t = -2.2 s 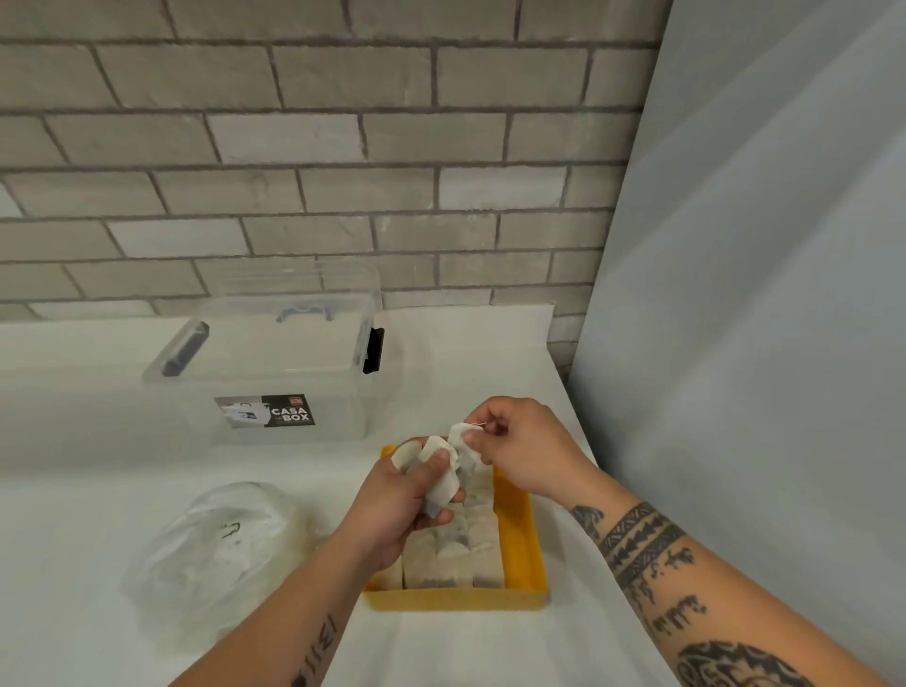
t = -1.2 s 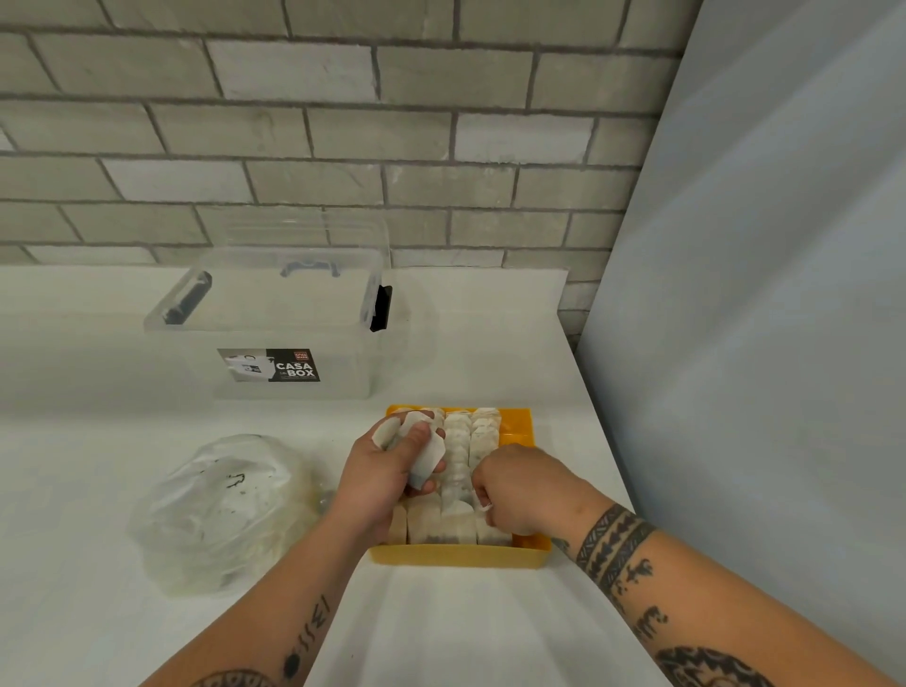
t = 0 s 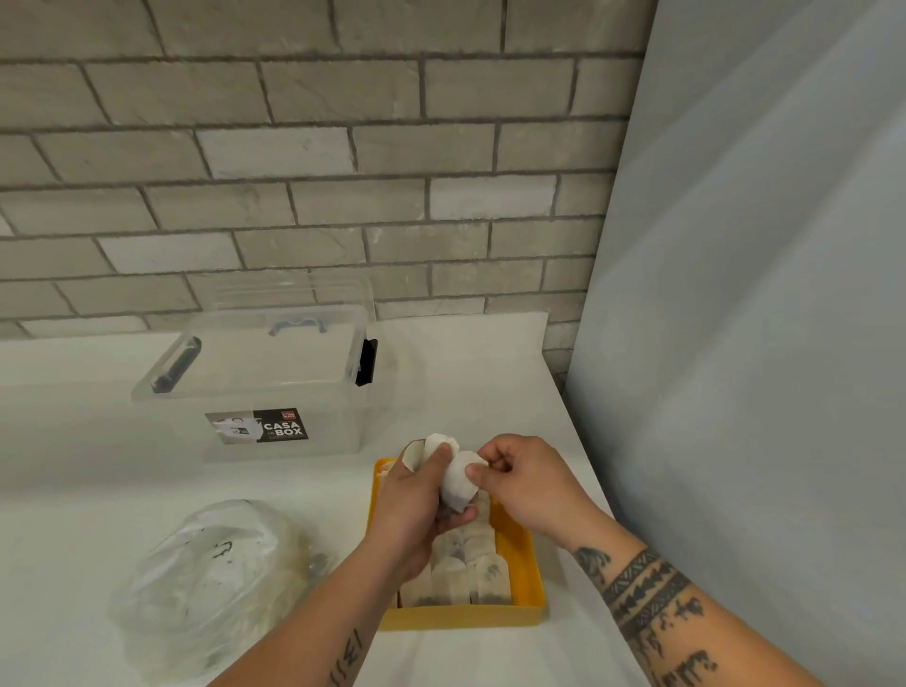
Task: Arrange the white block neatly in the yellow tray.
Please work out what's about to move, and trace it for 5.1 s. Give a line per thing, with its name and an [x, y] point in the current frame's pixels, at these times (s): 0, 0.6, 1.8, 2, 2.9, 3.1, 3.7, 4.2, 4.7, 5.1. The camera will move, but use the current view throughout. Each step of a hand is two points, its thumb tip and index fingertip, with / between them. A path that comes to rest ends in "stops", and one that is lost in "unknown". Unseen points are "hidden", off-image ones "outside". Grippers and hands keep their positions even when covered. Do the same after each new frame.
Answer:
bunch of white sachets: [432, 455] [432, 450] [403, 455] [404, 453] [438, 460] [442, 461] [424, 471] [405, 474] [408, 471] [420, 468]
white sachet: [462, 479] [477, 453] [499, 479] [499, 480] [502, 480] [502, 480] [502, 480] hidden hidden hidden
white sachet: hidden hidden hidden hidden [472, 457] [478, 459] [506, 435] [500, 482] stops
left hand: [447, 444]/[454, 450] [455, 445]/[455, 443] [427, 449]/[427, 454] [427, 448]/[427, 454] [476, 450]/[475, 453] [477, 449]/[479, 454] [447, 464]/[447, 461] [425, 466]/[425, 462] [429, 464]/[428, 459] [440, 463]/[439, 452]
right hand: [466, 463]/[475, 470] [481, 434]/[480, 433] [491, 457]/[497, 450] [493, 456]/[500, 447] [478, 427]/[481, 439] [484, 432]/[485, 433] [507, 421]/[505, 423] [499, 462]/[493, 460] [497, 467]/[498, 462] [510, 464]/[504, 446]

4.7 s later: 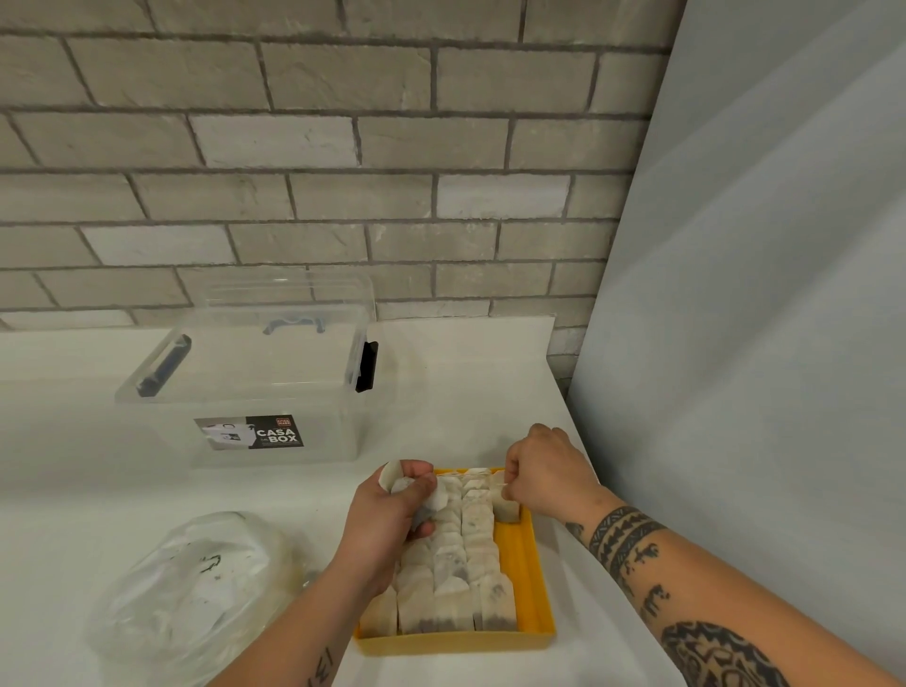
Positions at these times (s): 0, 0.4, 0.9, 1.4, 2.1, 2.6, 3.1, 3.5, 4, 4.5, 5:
bunch of white sachets: [411, 486] [424, 484] [418, 474] [429, 483] [406, 482] [385, 483] [385, 483] [381, 483] [386, 488] [386, 484] [434, 483]
white sachet: hidden hidden [457, 478] [474, 467] [496, 464] [502, 500] [503, 506] [505, 505] [507, 495] [507, 495] hidden
left hand: [433, 479]/[432, 473] [445, 478]/[444, 467] [456, 465]/[453, 455] [467, 475]/[468, 477] [431, 475]/[438, 479] [407, 471]/[418, 479] [408, 474]/[419, 480] [405, 472]/[414, 473] [402, 483]/[414, 482] [403, 480]/[415, 478] [443, 462]/[463, 471]
right hand: [504, 482]/[504, 476] [517, 479]/[511, 459] [461, 467]/[466, 465] [482, 465]/[488, 448] [507, 459]/[510, 459] [507, 491]/[507, 486] [500, 499]/[514, 495] [512, 472]/[508, 455] [466, 490]/[472, 516] [490, 505]/[480, 535] [472, 458]/[469, 445]

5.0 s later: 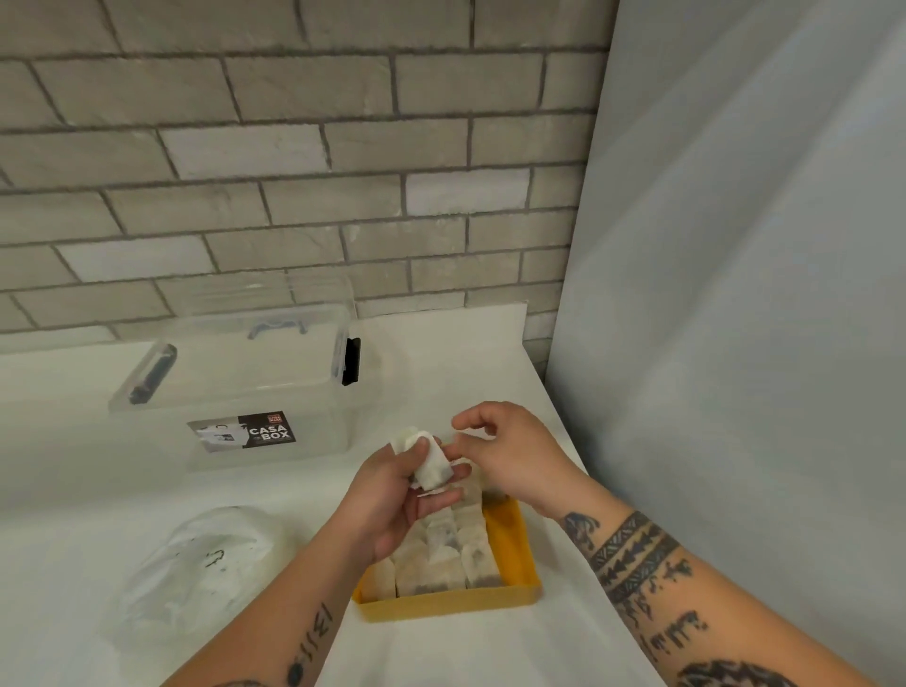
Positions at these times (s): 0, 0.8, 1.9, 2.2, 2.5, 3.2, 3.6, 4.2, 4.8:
white sachet: [432, 465] [468, 458] [491, 492] [491, 494] [492, 492] [497, 496] [497, 496] hidden hidden
white sachet: hidden [423, 466] [396, 489] [396, 488] [400, 488] [460, 465] [468, 461] [497, 507] [495, 495]
left hand: [428, 439]/[448, 446] [458, 464]/[453, 464] [399, 498]/[407, 472] [400, 497]/[404, 472] [402, 500]/[402, 478] [469, 473]/[460, 447] [468, 472]/[462, 452] [410, 522]/[424, 511] [371, 515]/[372, 480]
right hand: [454, 432]/[451, 421] [463, 445]/[462, 442] [505, 477]/[500, 462] [497, 469]/[495, 461] [500, 469]/[491, 437] [457, 440]/[453, 444] [463, 445]/[458, 443] [493, 487]/[484, 486] [499, 451]/[498, 436]

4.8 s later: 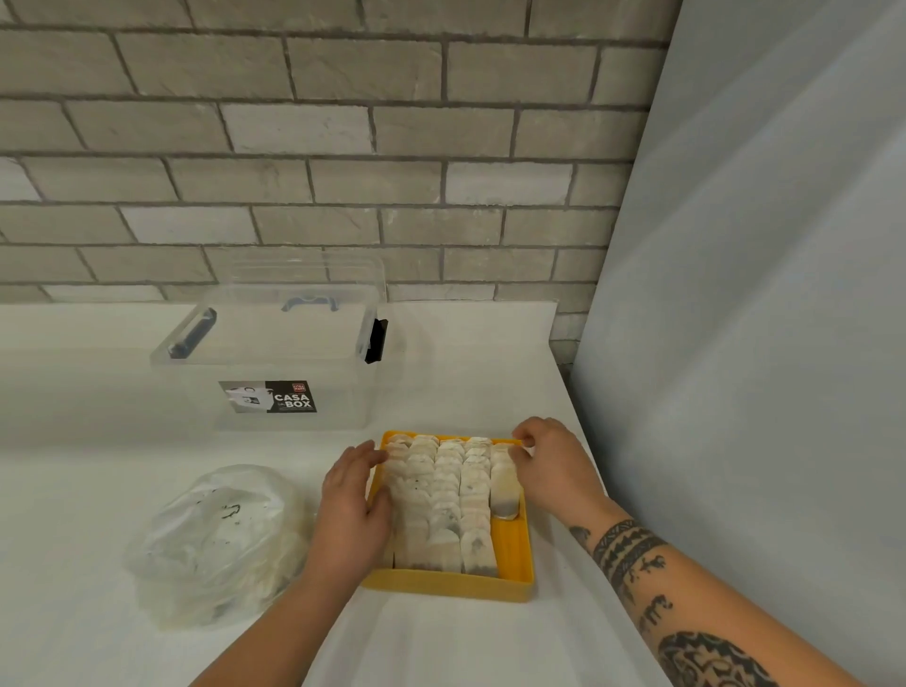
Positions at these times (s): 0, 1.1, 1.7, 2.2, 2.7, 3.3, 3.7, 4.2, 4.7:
clear plastic bag: [219, 545] [219, 545] [214, 541] [201, 535] [203, 532] [204, 552] [202, 551] [214, 548] [214, 548]
bunch of white sachets: hidden hidden hidden hidden hidden hidden hidden [172, 516] [148, 518]
left hand: [380, 490]/[385, 456] [228, 471]/[240, 466] [246, 554]/[250, 533] [235, 509]/[237, 519] [185, 499]/[179, 496] [196, 519]/[211, 499] [197, 515]/[210, 493] [171, 456]/[208, 485] [155, 471]/[166, 476]
right hand: [513, 443]/[512, 429] [303, 468]/[323, 452] [289, 537]/[280, 516] [263, 534]/[272, 509] [244, 489]/[241, 458] [205, 574]/[222, 548] [209, 561]/[216, 560] [177, 476]/[188, 475] [230, 547]/[213, 518]

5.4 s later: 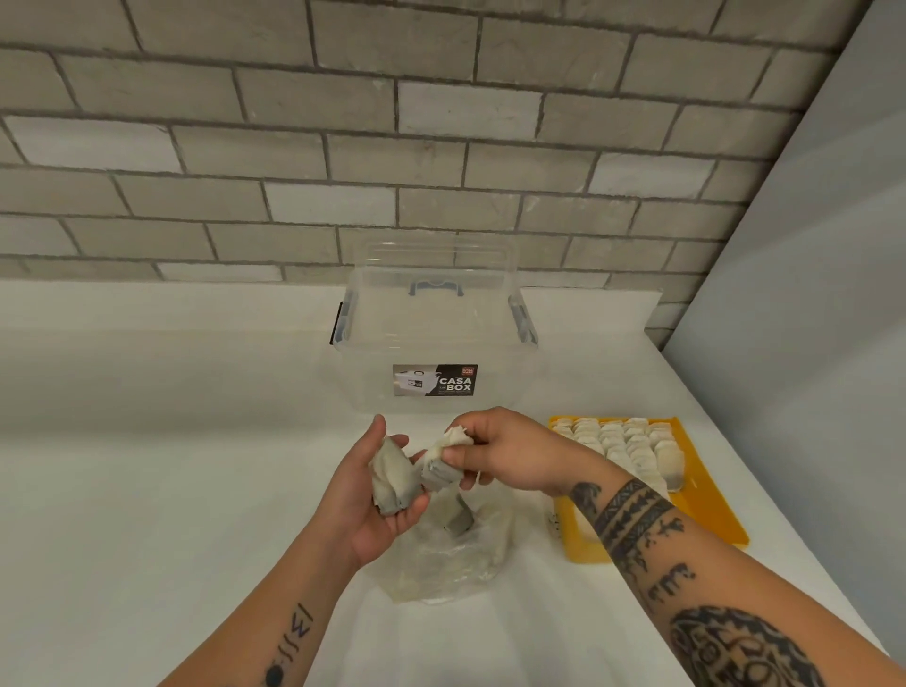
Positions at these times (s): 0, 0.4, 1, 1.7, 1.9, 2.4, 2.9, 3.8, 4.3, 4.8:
bunch of white sachets: [395, 477] [480, 472] [596, 407] [645, 417] [649, 422] [614, 439] [614, 440] [644, 435] [639, 434] [615, 438]
white sachet: [443, 460] [512, 448] [621, 412] [689, 423] [693, 431] [690, 473] [674, 479] [716, 478] [716, 478] hidden
white sachet: hidden hidden hidden hidden hidden hidden hidden [695, 438] [702, 440] [720, 467]
left hand: [390, 417]/[414, 442] [514, 433]/[517, 442] [634, 412]/[615, 397] [676, 419]/[660, 409] [680, 425]/[664, 416] [638, 439]/[625, 431] [624, 428]/[621, 423] [678, 432]/[660, 421] [675, 437]/[653, 421] [634, 433]/[625, 430]
right hand: [444, 455]/[446, 460] [503, 459]/[507, 436] [627, 401]/[627, 393] [689, 408]/[687, 403] [689, 417]/[685, 413] [686, 459]/[684, 460] [689, 453]/[665, 451] [677, 420]/[678, 424] [681, 424]/[679, 419] [690, 449]/[689, 446]

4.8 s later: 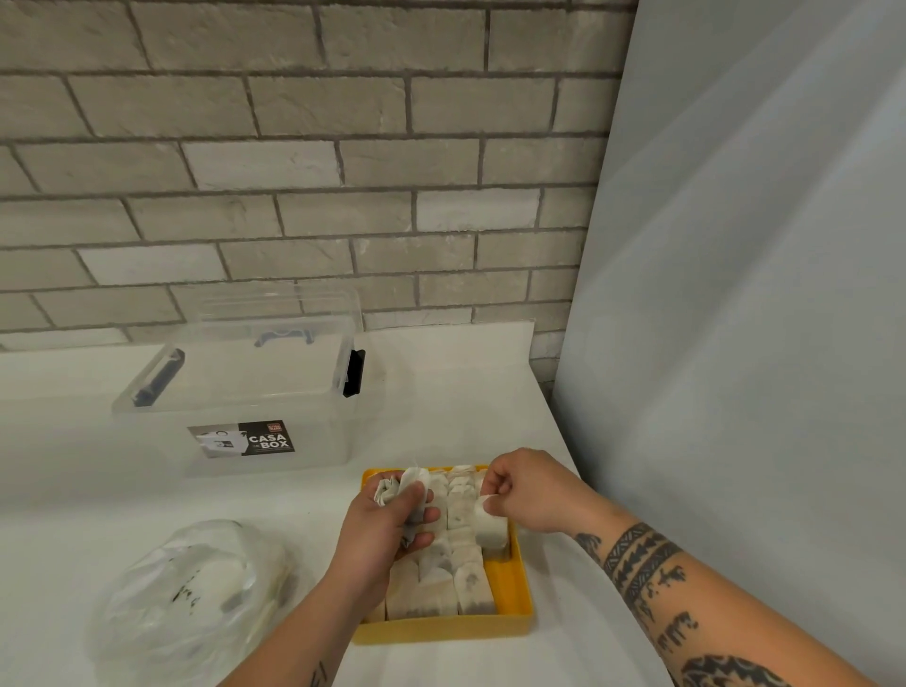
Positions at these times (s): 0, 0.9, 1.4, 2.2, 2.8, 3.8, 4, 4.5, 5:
bunch of white sachets: [402, 494] [407, 494] [423, 487] [415, 494] [406, 510] [387, 512] [390, 529] [385, 498] [395, 484]
white sachet: [490, 524] [493, 544] [497, 544] [497, 544] hidden hidden hidden hidden hidden
white sachet: hidden hidden [450, 489] [487, 490] [496, 559] [485, 541] [485, 541] hidden hidden
left hand: [422, 487]/[419, 484] [426, 488]/[425, 481] [452, 477]/[450, 478] [446, 491]/[448, 493] [436, 505]/[437, 507] [416, 511]/[412, 504] [390, 512]/[404, 497] [412, 495]/[413, 482] [426, 488]/[423, 470]
right hand: [484, 501]/[483, 498] [486, 499]/[481, 492] [459, 462]/[457, 466] [489, 473]/[487, 472] [505, 534]/[487, 529] [494, 549]/[480, 497] [485, 526]/[482, 494] [415, 515]/[428, 486] [434, 488]/[438, 473]

